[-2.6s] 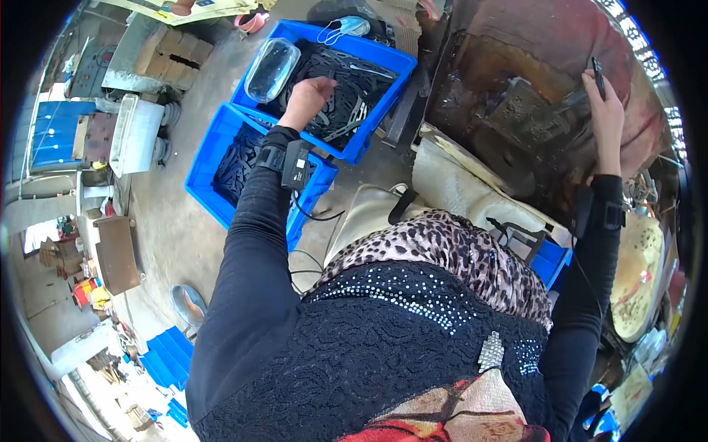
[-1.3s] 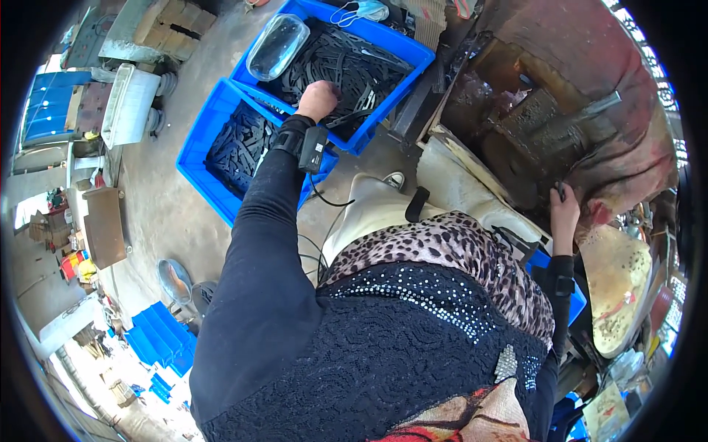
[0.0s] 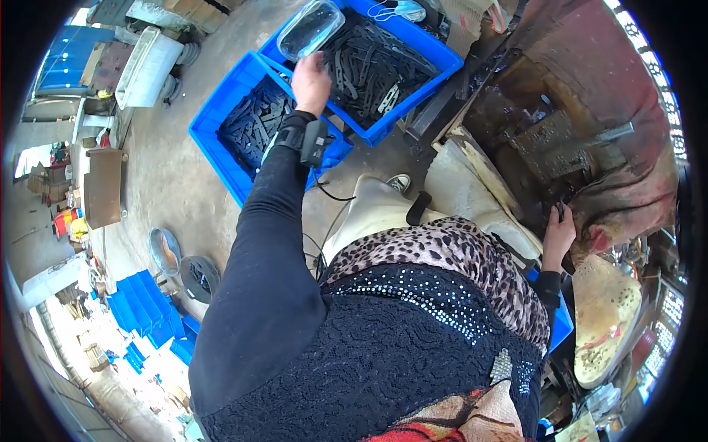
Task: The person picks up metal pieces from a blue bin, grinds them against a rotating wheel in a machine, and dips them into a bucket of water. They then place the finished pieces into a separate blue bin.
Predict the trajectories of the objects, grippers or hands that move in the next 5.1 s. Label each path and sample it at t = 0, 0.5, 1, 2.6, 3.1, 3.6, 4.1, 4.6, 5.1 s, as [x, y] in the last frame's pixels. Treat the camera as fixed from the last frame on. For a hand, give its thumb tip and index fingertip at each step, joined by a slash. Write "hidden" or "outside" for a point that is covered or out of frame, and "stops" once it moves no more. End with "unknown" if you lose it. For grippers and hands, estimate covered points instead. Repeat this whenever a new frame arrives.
flat dark metal blank: hidden hidden hidden [254, 102] [283, 63] [359, 59] [357, 72] [433, 41] [531, 116]
left hand: [319, 66]/[322, 55] [270, 132]/[272, 122] [283, 115]/[285, 106] [260, 105]/[257, 105] [294, 67]/[289, 66] [356, 80]/[357, 75] [352, 88]/[352, 87] [417, 59]/[425, 48] [496, 127]/[522, 127]

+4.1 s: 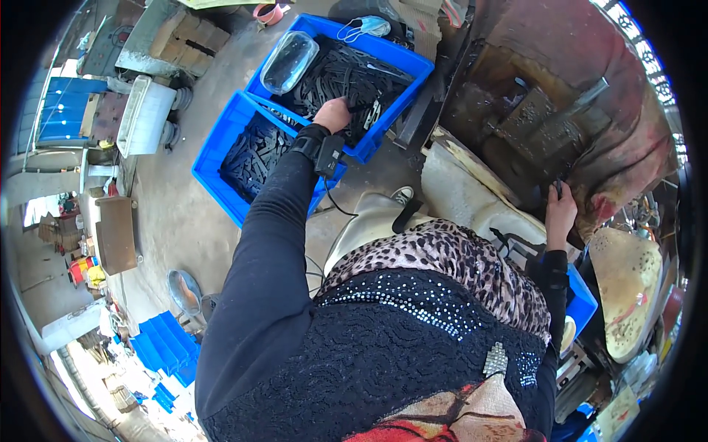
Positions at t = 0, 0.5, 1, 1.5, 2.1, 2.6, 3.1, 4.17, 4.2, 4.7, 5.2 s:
bunch of dark metal blanks: [559, 189] [556, 190] [566, 187] [568, 187] [618, 126] [605, 77] [606, 78] [602, 73] [602, 73] [597, 67] [598, 66]
flat dark metal blank: [347, 97] [402, 54] [509, 102] [507, 107] [505, 108] [497, 109] [497, 111] [490, 108] stops
left hand: [345, 113]/[345, 113] [392, 74]/[397, 62] [479, 121]/[503, 114] [477, 120]/[496, 117] [476, 123]/[494, 119] [477, 127]/[494, 122] [476, 130]/[492, 127] [468, 127]/[483, 123] [468, 126]/[482, 123] [465, 122]/[476, 121] [465, 122]/[476, 119]
right hand: [553, 186]/[558, 181] [553, 189]/[556, 190] [559, 192]/[556, 187] [560, 194]/[560, 185] [606, 130]/[607, 130] [598, 74]/[607, 81] [597, 75]/[603, 86] [596, 73]/[599, 85] [595, 73]/[599, 84] [589, 68]/[594, 77] [589, 64]/[595, 71]

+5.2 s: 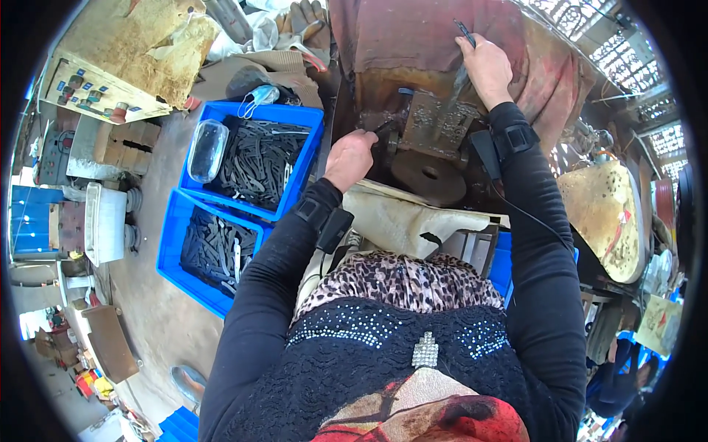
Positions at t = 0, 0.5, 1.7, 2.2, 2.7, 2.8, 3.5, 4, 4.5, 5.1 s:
bunch of dark metal blanks: [467, 35] [467, 36] [474, 41] [448, 205] [432, 238] [451, 212] [463, 158] [477, 162] [437, 237] [424, 246]
hinged clamp plate with lever handle: [440, 119] [441, 120] [444, 121] [440, 150] [437, 167] stops
flat dark metal blank: [384, 127] [384, 129] [392, 123] [394, 97] hidden hidden hidden [417, 115] [420, 137] [426, 143]
flat dark metal blank: hidden hidden hidden [419, 126] [417, 140] [418, 136] [450, 149] hidden hidden hidden
left hand: [365, 149]/[375, 143] [366, 149]/[376, 143] [370, 144]/[379, 139] [378, 120]/[388, 114] [388, 142]/[385, 143] [387, 142]/[383, 143] [432, 160]/[422, 160] [400, 140]/[412, 124] [397, 133]/[410, 129] [393, 138]/[408, 137]
right hand: [455, 40]/[467, 42] [457, 40]/[469, 45] [464, 47]/[474, 48] [442, 206]/[447, 192] [425, 246]/[426, 234] [438, 226]/[438, 216] [463, 150]/[461, 140] [475, 168]/[470, 157] [424, 249]/[428, 230] [426, 253]/[425, 237]

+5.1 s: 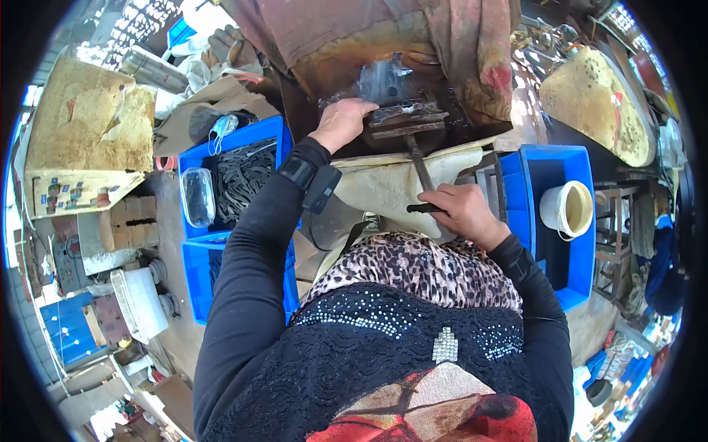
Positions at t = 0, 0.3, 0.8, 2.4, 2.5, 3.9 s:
bunch of dark metal blanks: [427, 208] [444, 161] outside [485, 89] [483, 88] [454, 116]
hinged clamp plate with lever handle: [407, 125] [402, 118] [408, 80] stops
flat dark metal blank: hidden hidden hidden [260, 182] [260, 182] [286, 112]
left hand: [358, 116]/[373, 109] [280, 115]/[288, 105] [263, 192]/[264, 189] [270, 190]/[267, 185] [270, 190]/[267, 185] [297, 129]/[296, 118]
right hand: [432, 214]/[425, 198] [439, 166]/[434, 149] [427, 5]/outside [476, 95]/[473, 98] [476, 96]/[472, 98] [451, 123]/[441, 112]

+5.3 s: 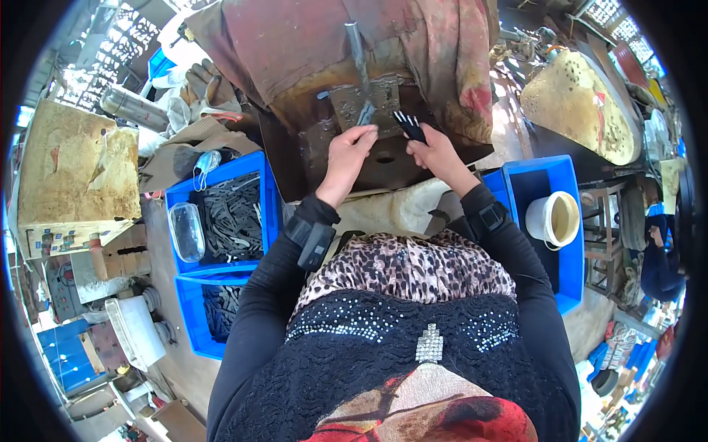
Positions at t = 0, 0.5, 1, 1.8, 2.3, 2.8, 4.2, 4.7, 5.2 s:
bunch of dark metal blanks: [412, 128] [413, 135] [416, 128] [416, 126] [380, 31] [351, 21] hidden [347, 19] [352, 20]
flat dark metal blank: [365, 115] [350, 129] [351, 133] [347, 135] [353, 134] hidden hidden hidden hidden
left hand: [376, 136]/[378, 133] [357, 149]/[358, 142] [357, 152]/[358, 145] [354, 153]/[356, 148] [360, 150]/[361, 147] [363, 152]/[364, 148] [366, 159]/[367, 153] stops
right hand: [409, 146]/[409, 143] [415, 150]/[422, 149] [417, 140]/[423, 144] [414, 137]/[421, 141] [374, 40]/[385, 38] [349, 32]/[361, 27] unknown

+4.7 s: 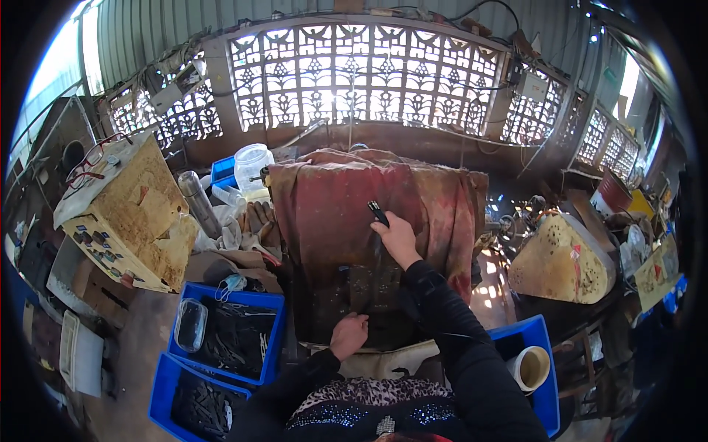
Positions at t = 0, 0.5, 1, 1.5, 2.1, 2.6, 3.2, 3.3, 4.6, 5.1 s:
bunch of dark metal blanks: [378, 213] [382, 214] [385, 219] [399, 343] [397, 363] [415, 317] [398, 325] [396, 327] [392, 376] [393, 378]
hinged clamp plate with lever handle: [375, 280] [374, 284] [376, 288] [381, 324] [394, 342] [397, 347] [397, 347] [397, 347] [392, 332] [392, 334]
flat dark metal blank: hidden hidden hidden hidden [367, 304] [387, 302] [389, 313] hidden hidden hidden
flat dark metal blank: hidden hidden [357, 300] hidden hidden hidden hidden hidden [348, 301] [371, 306]
left hand: [366, 323]/[367, 319] [365, 324]/[365, 320] [356, 318]/[362, 311] [343, 301]/[344, 292] [345, 315]/[342, 315] [375, 313]/[373, 314] [383, 314]/[382, 310] [384, 314]/[386, 315] [345, 308]/[354, 294] [353, 309]/[366, 304]
right hand: [376, 224]/[384, 222] [377, 225]/[384, 222] [381, 230]/[389, 228] [394, 352]/[398, 339] [396, 377]/[394, 366] [408, 319]/[406, 314] [400, 321]/[392, 315] [397, 325]/[388, 318] [387, 390]/[390, 380] [387, 389]/[390, 379]

